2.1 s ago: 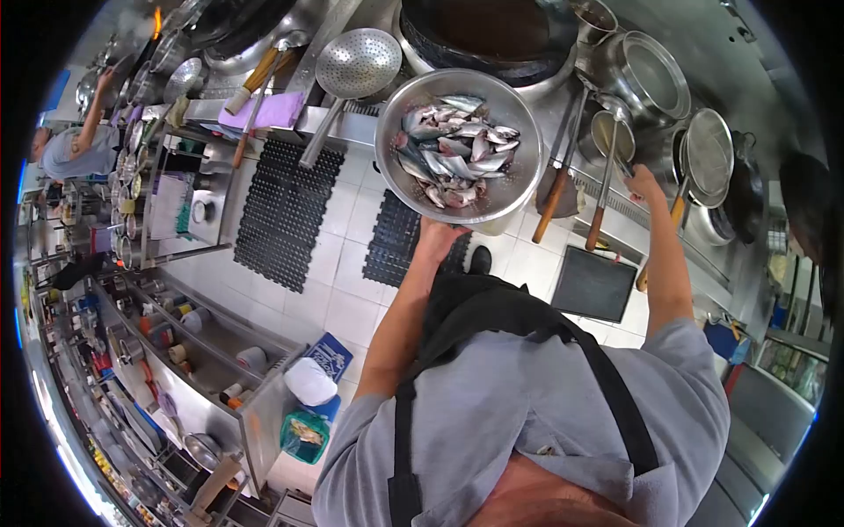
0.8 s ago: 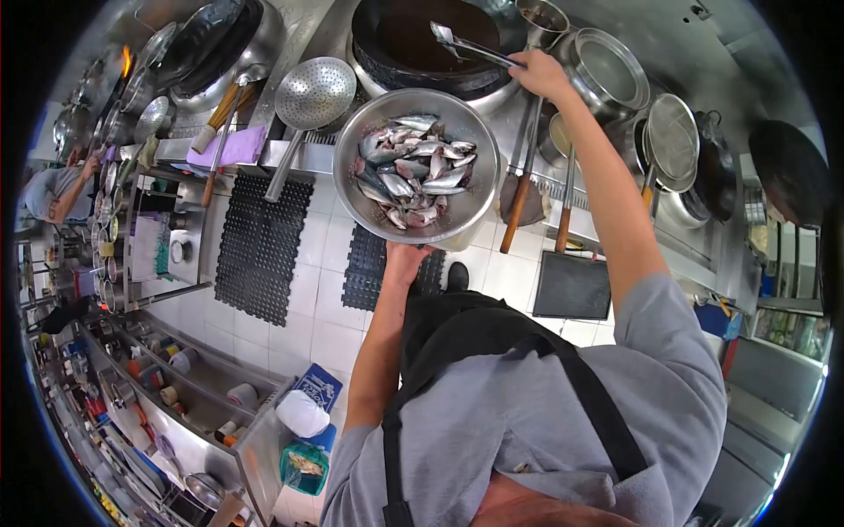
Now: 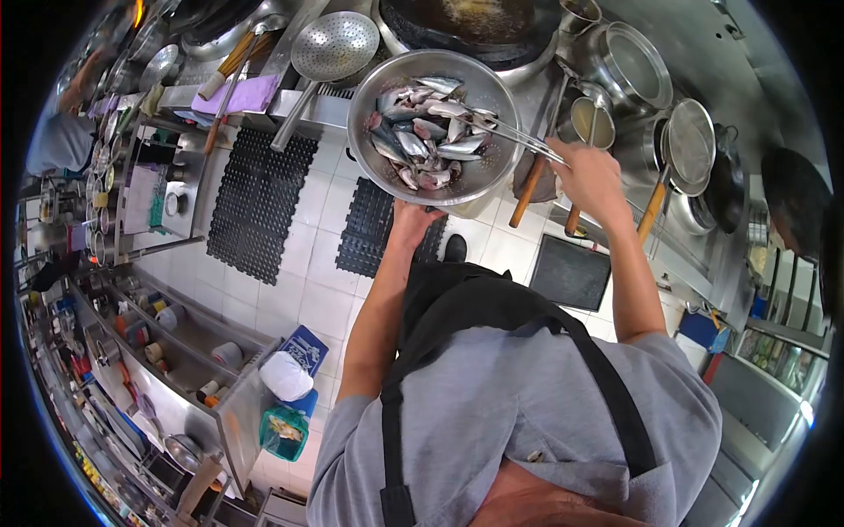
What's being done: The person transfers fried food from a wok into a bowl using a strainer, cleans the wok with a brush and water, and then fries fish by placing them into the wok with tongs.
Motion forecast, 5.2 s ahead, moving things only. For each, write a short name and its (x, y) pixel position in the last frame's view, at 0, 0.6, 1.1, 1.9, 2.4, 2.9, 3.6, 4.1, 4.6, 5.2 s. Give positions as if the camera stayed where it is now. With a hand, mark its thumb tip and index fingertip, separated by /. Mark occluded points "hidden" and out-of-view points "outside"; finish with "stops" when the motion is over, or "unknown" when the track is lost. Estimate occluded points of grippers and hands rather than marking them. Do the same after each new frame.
metal tongs: (512, 136) (497, 138) (531, 29) (448, 119) (455, 120) (508, 71) (505, 29) (481, 157) (464, 159) (534, 23)
raw fish piece: hidden (436, 111) (477, 7) hidden hidden hidden hidden hidden hidden hidden
raw fish piece: hidden hidden hidden hidden (402, 113) (430, 36) hidden hidden hidden hidden
raw fish piece: hidden hidden hidden hidden hidden hidden hidden hidden (425, 145) (500, 12)
right hand: (555, 166)/(549, 143) (542, 166)/(535, 149) (557, 52)/(562, 41) (500, 141)/(487, 122) (499, 147)/(492, 128) (558, 110)/(551, 85) (539, 67)/(543, 49) (520, 183)/(516, 171) (508, 184)/(501, 174) (568, 52)/(567, 39)

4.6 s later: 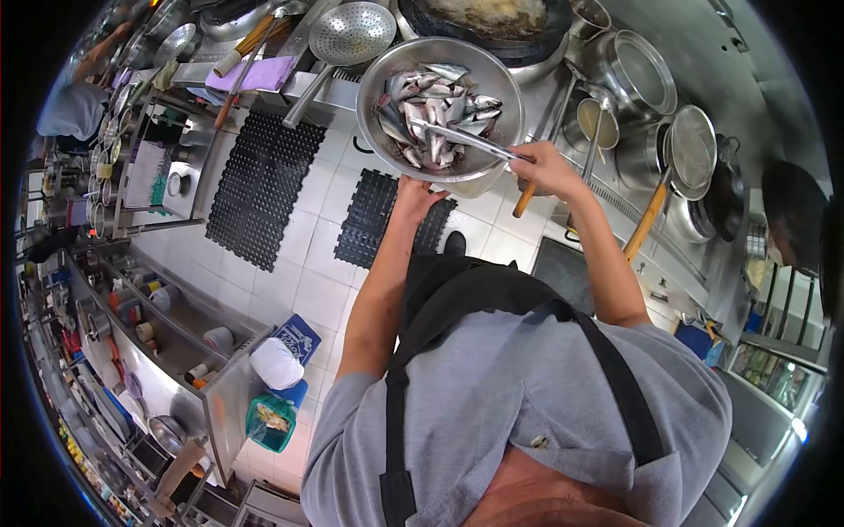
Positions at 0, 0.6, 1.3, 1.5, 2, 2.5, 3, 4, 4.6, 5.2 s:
metal tongs: (472, 141) (545, 18) (487, 123) (473, 115) (435, 126) (510, 19) (511, 3) (463, 77) (505, 79) (533, 37)
raw fish piece: (435, 125) (513, 7) hidden hidden hidden hidden hidden hidden hidden hidden
raw fish piece: hidden hidden hidden hidden (403, 118) outside (466, 11) hidden hidden hidden
raw fish piece: hidden hidden hidden hidden hidden hidden hidden (439, 70) (429, 72) (493, 24)
right hand: (514, 167)/(507, 158) (575, 46)/(575, 36) (525, 134)/(516, 111) (511, 137)/(507, 119) (477, 149)/(473, 154) (548, 55)/(541, 59) (515, 16)/(524, 14) (497, 87)/(484, 76) (552, 96)/(541, 79) (572, 55)/(573, 55)

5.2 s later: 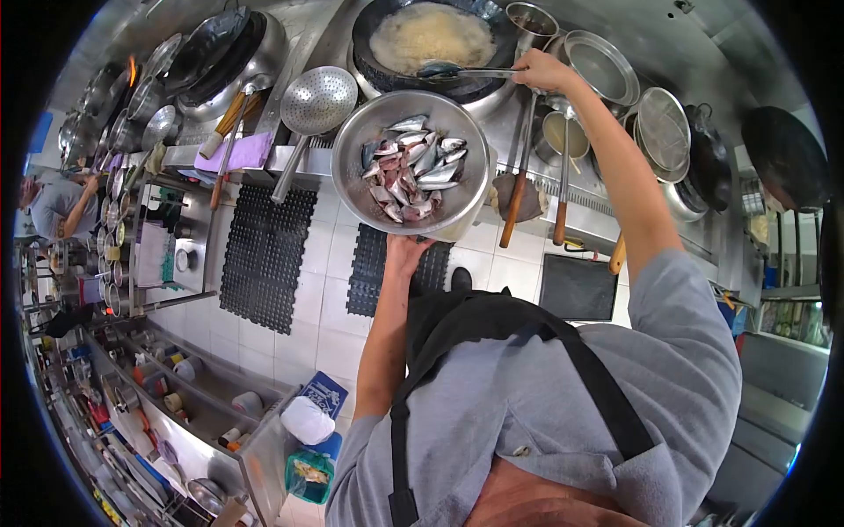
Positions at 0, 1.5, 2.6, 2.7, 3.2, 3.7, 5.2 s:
metal tongs: (477, 72) (448, 139) (516, 34) (506, 63) (433, 137) (444, 153) (451, 168)
right hand: (517, 80)/(519, 78) (488, 143)/(476, 132) (539, 58)/(541, 46) (539, 85)/(536, 67) (484, 150)/(476, 135) (496, 152)/(478, 141) (488, 172)/(482, 158)

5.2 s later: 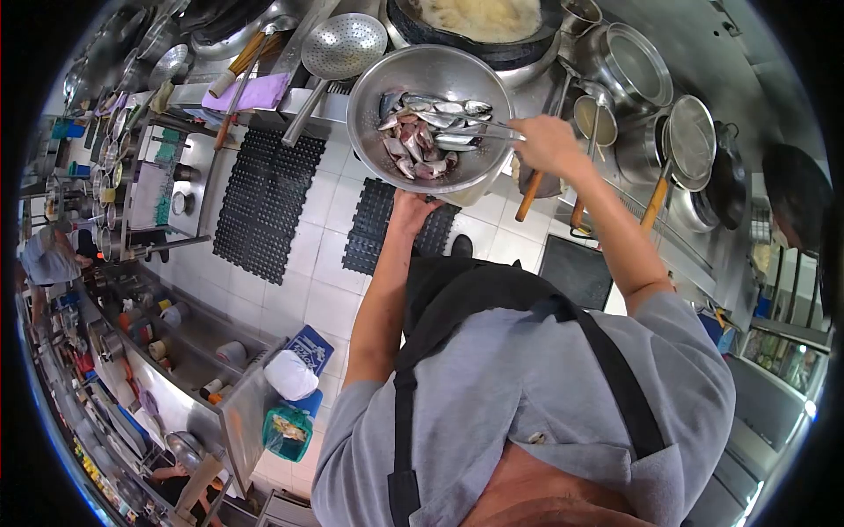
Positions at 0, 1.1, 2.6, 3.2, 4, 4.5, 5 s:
steel colander of raw fish: (431, 120) (430, 119) (418, 115) (414, 115) (405, 148) (689, 305) (732, 297)
translucent plastic tub: (467, 196) (464, 194) (422, 199) (415, 197) (425, 205) (566, 244) (713, 346)
metal tongs: (480, 130) (474, 94) (425, 87) (467, 1) (693, 222) (677, 395) (646, 412)
raw fish piece: hidden hidden (381, 92) outside hidden hidden hidden
left hand: (417, 175)/(423, 165) (418, 177)/(419, 164) (390, 167)/(398, 159) (385, 167)/(393, 158) (354, 211)/(373, 192) (575, 329)/(579, 282) (714, 297)/(708, 297)
right hand: (519, 141)/(514, 125) (507, 106)/(496, 83) (474, 104)/(460, 85) (501, 39)/(504, 30) (674, 269)/(678, 256) (653, 413)/(655, 406) (631, 427)/(629, 425)

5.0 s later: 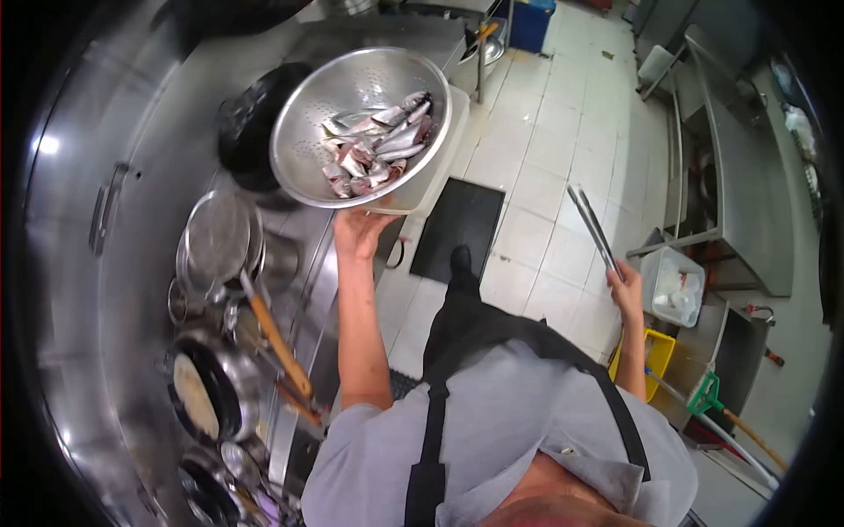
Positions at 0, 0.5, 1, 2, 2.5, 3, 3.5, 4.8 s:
steel colander of raw fish: (360, 128) (403, 39) stops
translucent plastic tub: (429, 178) (444, 74) (419, 58) stops
metal tongs: (593, 228) (592, 213) (499, 41) (244, 246) (235, 344) (231, 358) hidden hidden
left hand: (351, 196)/(370, 182) (395, 72)/(401, 75) (440, 104)/(439, 101) (335, 419)/(334, 416) (323, 415)/(323, 413) (319, 423)/(320, 416) (336, 411)/(340, 407) (506, 140)/(505, 139)
right hand: (607, 268)/(608, 260) (602, 238)/(604, 238) (532, 64)/(530, 60) (282, 218)/(273, 205) (244, 326)/(239, 317) (241, 305)/(233, 296) (368, 261)/(362, 252) (618, 197)/(615, 200)

